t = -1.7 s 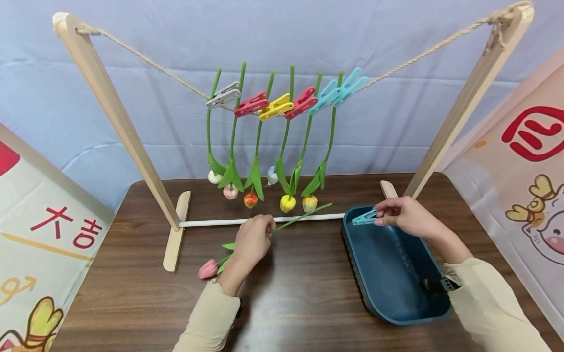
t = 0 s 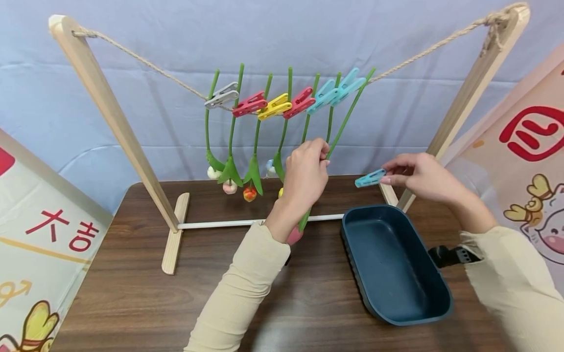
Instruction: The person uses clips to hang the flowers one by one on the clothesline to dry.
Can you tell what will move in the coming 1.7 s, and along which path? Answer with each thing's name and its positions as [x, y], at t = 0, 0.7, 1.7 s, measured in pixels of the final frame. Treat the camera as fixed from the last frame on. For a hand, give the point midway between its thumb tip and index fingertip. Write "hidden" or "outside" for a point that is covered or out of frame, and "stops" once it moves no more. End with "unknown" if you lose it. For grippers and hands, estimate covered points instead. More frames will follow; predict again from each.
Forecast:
light blue clothespin: [371, 179] [379, 103] hidden
right hand: [387, 176] [403, 99] unknown

